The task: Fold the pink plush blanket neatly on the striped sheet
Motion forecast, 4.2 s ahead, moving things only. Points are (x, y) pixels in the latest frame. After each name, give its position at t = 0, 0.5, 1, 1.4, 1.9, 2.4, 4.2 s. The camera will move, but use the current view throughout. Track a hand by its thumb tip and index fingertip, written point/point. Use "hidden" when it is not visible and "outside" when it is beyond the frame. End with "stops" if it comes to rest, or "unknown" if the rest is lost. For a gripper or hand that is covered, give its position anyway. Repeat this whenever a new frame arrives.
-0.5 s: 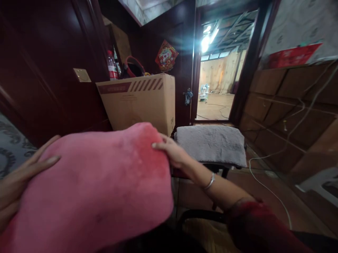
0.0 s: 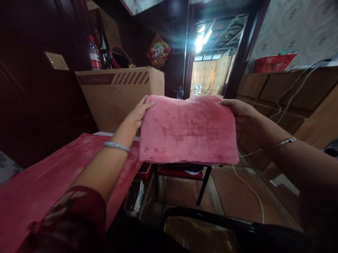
small pink plush blanket: (149, 154) (193, 138) (193, 139) (193, 139) (193, 139) (193, 139) hidden
large pink plush blanket: (40, 193) (40, 193) (40, 193) (40, 193) (40, 193) (40, 193) outside

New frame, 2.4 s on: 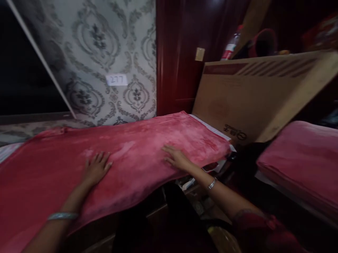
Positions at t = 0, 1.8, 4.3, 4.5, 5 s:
large pink plush blanket: (119, 162) (149, 155) (137, 153) (139, 154) (141, 155)
left hand: (113, 159)/(112, 151) outside (127, 154)/(125, 145) stops

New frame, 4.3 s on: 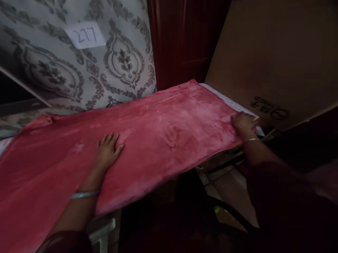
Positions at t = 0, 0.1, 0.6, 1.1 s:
right hand: (233, 116)/(240, 116) (238, 115)/(245, 116) (241, 115)/(246, 118) (210, 109)/(213, 103)

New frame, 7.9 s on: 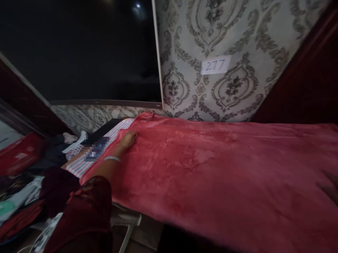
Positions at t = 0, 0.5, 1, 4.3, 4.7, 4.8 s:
large pink plush blanket: (203, 169) (209, 173) (213, 175) (225, 171) stops
left hand: (135, 138)/(137, 138) (134, 130)/(135, 129) (123, 113)/(122, 114) (160, 123)/(158, 126) (141, 129)/(141, 133) (142, 129)/(140, 134)

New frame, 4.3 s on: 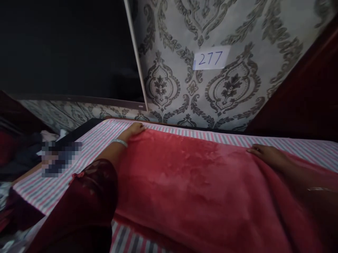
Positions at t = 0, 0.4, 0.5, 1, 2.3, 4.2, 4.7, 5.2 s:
large pink plush blanket: (217, 190) (215, 194) (214, 193) (217, 197) (198, 214) (158, 189) (156, 186) (155, 196)
left hand: (145, 128)/(143, 130) (122, 135)/(122, 139) (123, 136)/(121, 140) (115, 154)/(111, 156) (93, 183)/(83, 183) (97, 187)/(104, 181) (95, 185)/(101, 181) (87, 181)/(84, 189)
right hand: (247, 150)/(250, 154) (227, 145)/(228, 145) (218, 146)/(217, 146) (158, 177)/(157, 173) (154, 219)/(148, 209) unknown

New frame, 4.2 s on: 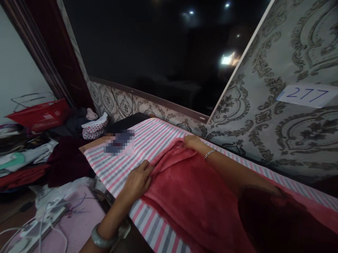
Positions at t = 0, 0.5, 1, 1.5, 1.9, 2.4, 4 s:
large pink plush blanket: (232, 211) (220, 205) (219, 215) (215, 210) (201, 200) (196, 204) outside
left hand: (148, 176)/(154, 173) (147, 174)/(151, 172) (147, 168)/(141, 175) (142, 172)/(140, 171) (129, 156)/(127, 157) (127, 158)/(127, 154) (211, 175)/(210, 166)

